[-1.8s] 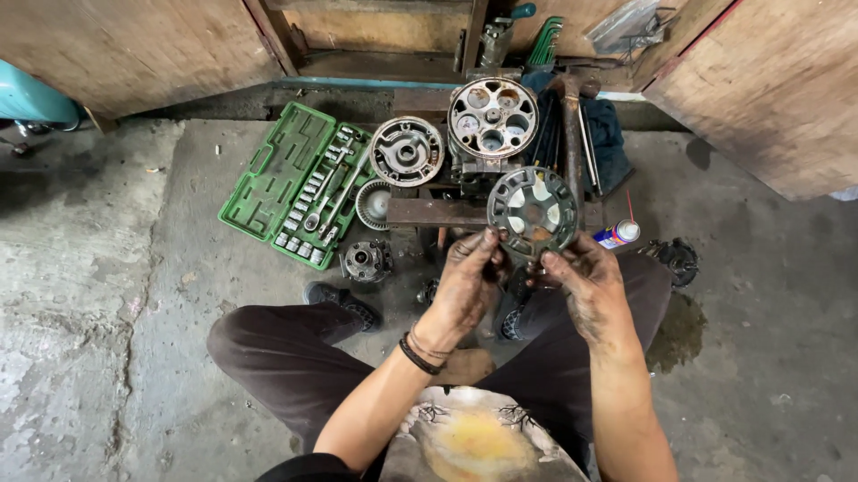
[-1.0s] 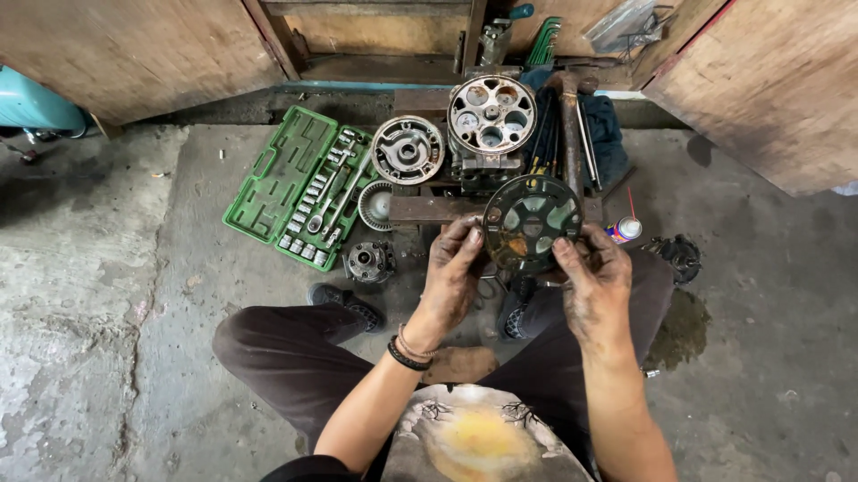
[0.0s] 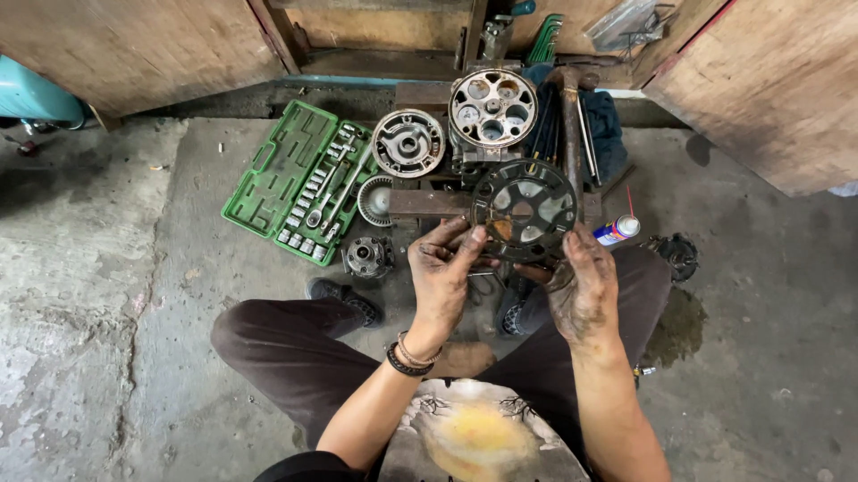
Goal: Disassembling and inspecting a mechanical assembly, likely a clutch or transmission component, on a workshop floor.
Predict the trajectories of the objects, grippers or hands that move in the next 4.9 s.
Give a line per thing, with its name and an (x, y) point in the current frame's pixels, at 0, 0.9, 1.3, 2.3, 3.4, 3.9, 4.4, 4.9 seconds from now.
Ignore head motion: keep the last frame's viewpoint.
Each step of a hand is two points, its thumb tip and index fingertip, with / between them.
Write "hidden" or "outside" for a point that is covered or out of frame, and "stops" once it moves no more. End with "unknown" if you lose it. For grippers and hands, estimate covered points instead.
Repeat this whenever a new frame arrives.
dark round valve plate: (523, 210) (515, 214) (521, 210) (506, 207) (503, 202) (503, 210) (508, 213) (513, 204)
left hand: (479, 228)/(476, 224) (464, 217)/(464, 208) (476, 223)/(476, 208) (465, 185)/(463, 180) (458, 180)/(459, 170) (461, 195)/(462, 185) (464, 199)/(468, 188) (469, 234)/(478, 233)
right hand: (571, 234)/(554, 220) (584, 220)/(568, 204) (551, 222)/(555, 204) (543, 228)/(543, 210) (522, 243)/(544, 199) (536, 244)/(543, 205) (541, 241)/(541, 205) (556, 236)/(565, 204)

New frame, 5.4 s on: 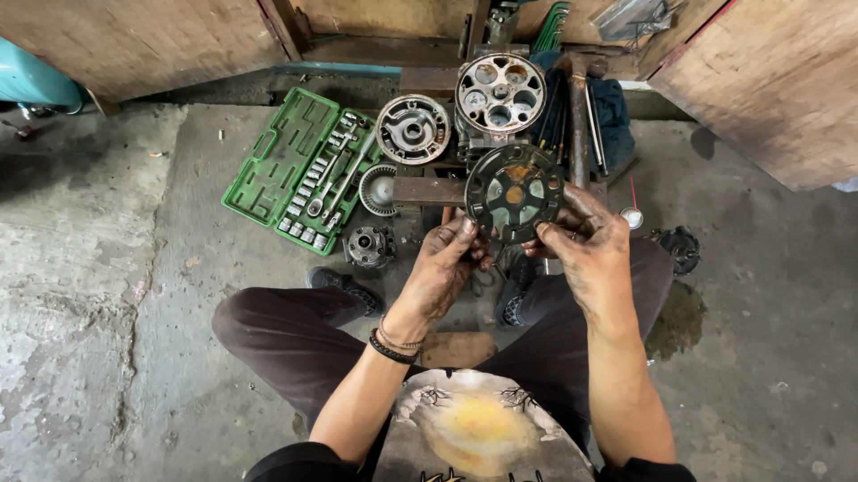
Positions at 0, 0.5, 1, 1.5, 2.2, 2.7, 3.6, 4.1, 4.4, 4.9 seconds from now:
dark round valve plate: (515, 194) (515, 196) (490, 209) (467, 201) (496, 165) (501, 146) (506, 93) stops
left hand: (470, 220)/(477, 236) (471, 222)/(480, 240) (462, 236)/(465, 232) (438, 231)/(443, 232) (469, 197)/(472, 193) (454, 153)/(456, 147) (463, 106)/(460, 105) (456, 92)/(457, 89) stops
right hand: (549, 229)/(560, 195) (545, 233)/(555, 192) (528, 237)/(541, 205) (607, 167)/(611, 158) (531, 173)/(537, 165) (534, 156)/(541, 149) (541, 95)/(555, 78) (537, 85)/(554, 72) (534, 85)/(549, 74) (535, 94)/(548, 86)

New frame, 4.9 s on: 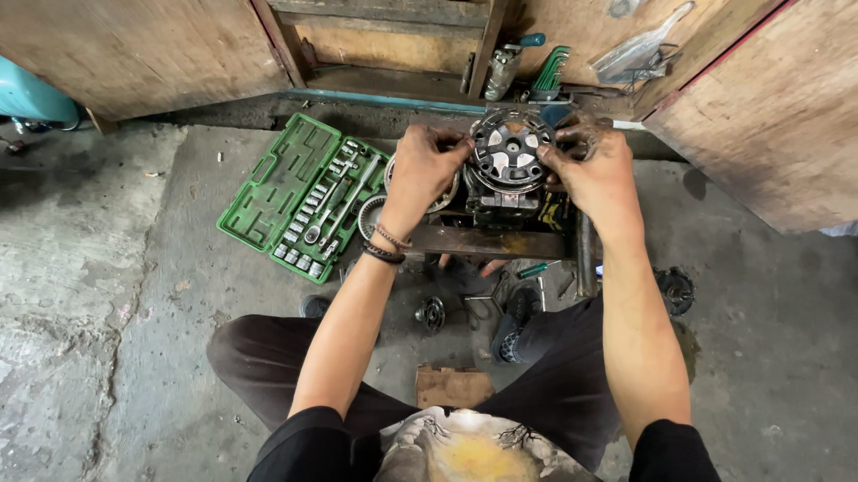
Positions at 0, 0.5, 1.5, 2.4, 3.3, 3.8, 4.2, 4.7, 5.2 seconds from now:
dark round valve plate: (512, 147) (511, 147) (511, 144) (513, 148) (510, 150) (509, 148) (507, 148) (494, 152) (495, 149)
right hand: (543, 150)/(555, 143) (541, 151)/(552, 143) (557, 144)/(553, 140) (559, 151)/(558, 150) (559, 151)/(564, 151) (554, 150)/(558, 148) (560, 127)/(566, 121) (504, 140)/(495, 134) (505, 147)/(493, 144)

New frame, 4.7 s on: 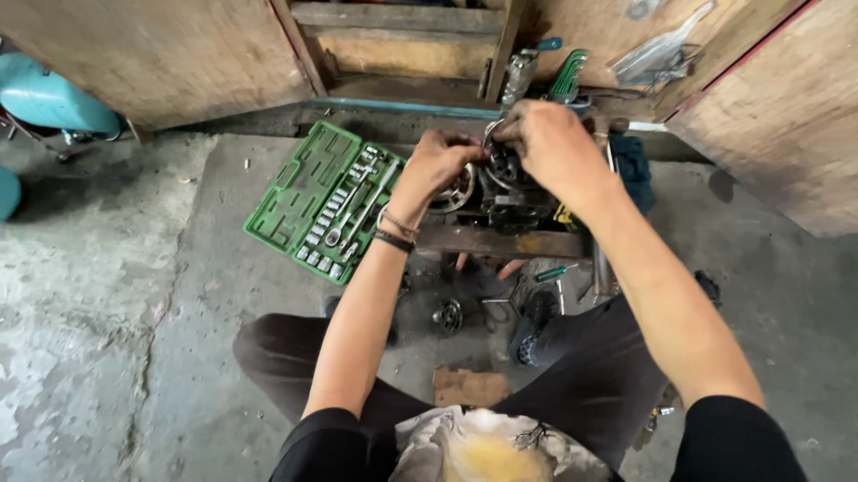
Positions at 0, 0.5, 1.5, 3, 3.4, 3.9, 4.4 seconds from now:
dark round valve plate: (511, 154) (512, 152) (528, 146) (523, 139) (526, 141) stops
left hand: (482, 155)/(478, 147) (488, 146)/(479, 146) (502, 169)/(509, 126) (498, 193)/(493, 115) (497, 201)/(487, 109) (509, 192)/(493, 120) (429, 157)/(423, 155)
right hand: (522, 142)/(512, 136) (522, 149)/(510, 146) (554, 170)/(556, 130) (536, 225)/(565, 128) (534, 227)/(566, 130) (536, 211)/(566, 128) (582, 175)/(581, 161)

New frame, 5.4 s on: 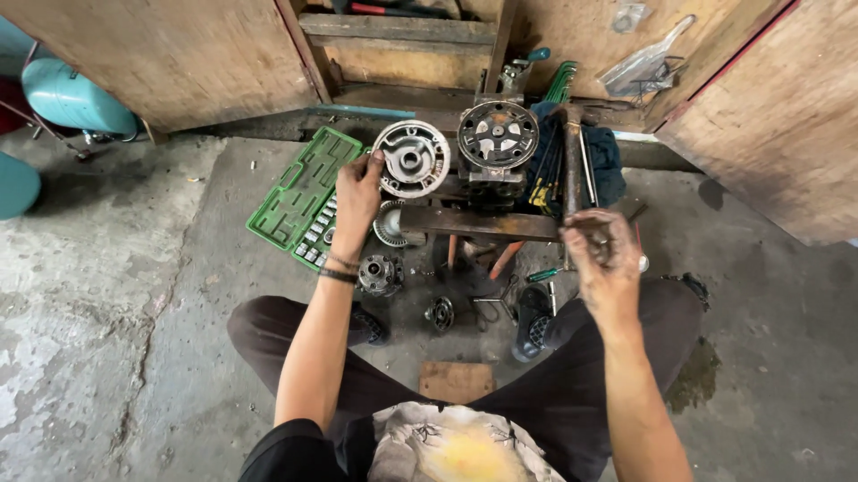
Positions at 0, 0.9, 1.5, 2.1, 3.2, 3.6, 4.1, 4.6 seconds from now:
round metal compressor end cover: (410, 158) (496, 237) (527, 248) (532, 249) (528, 200) (517, 154) (512, 121) (543, 89)
left hand: (381, 156)/(389, 171) (456, 229)/(457, 245) (532, 307)/(479, 198) (542, 311)/(478, 202) (513, 234)/(497, 197) (469, 172)/(466, 164) (467, 128)/(470, 125) (507, 52)/(479, 71)
right hand: (569, 230)/(575, 217) (551, 224)/(503, 205) (596, 230)/(542, 200) (595, 229)/(543, 202) (543, 217)/(562, 157) (531, 167)/(548, 118) (547, 118)/(537, 90) (574, 80)/(551, 142)

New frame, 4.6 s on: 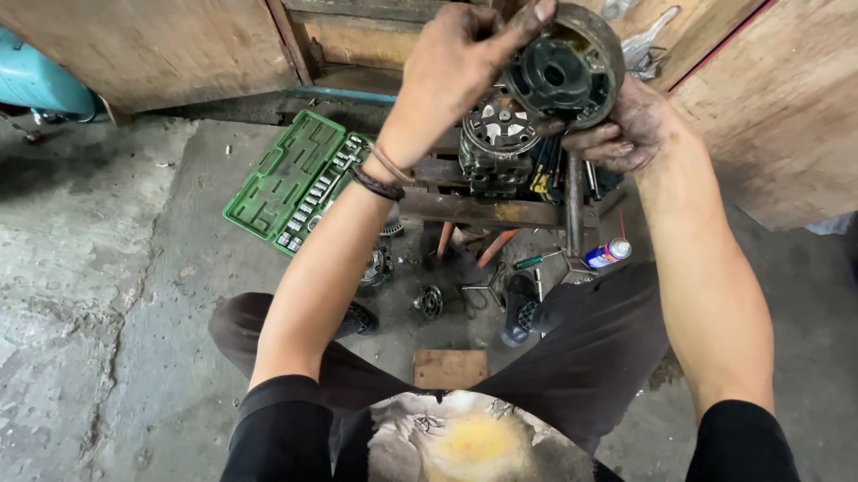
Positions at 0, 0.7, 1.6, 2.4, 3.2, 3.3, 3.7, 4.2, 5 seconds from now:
round metal compressor end cover: (560, 67) (574, 52) (563, 81) (599, 76) (631, 46) (607, 53) (515, 89) (500, 110) (499, 112)
left hand: (538, 23)/(496, 46) (537, 17)/(528, 20) (526, 48)/(516, 35) (536, 72)/(546, 76) (384, 131)/(419, 142) (369, 143)/(408, 154) (377, 162)/(413, 175) (371, 182)/(403, 192) (370, 188)/(404, 200)
right hand: (586, 61)/(559, 124) (598, 31)/(563, 80) (591, 51)/(557, 135) (622, 140)/(577, 54) (615, 86)/(563, 33) (609, 79)/(560, 31) (509, 142)/(508, 57) (492, 158)/(492, 65) (492, 156)/(499, 77)

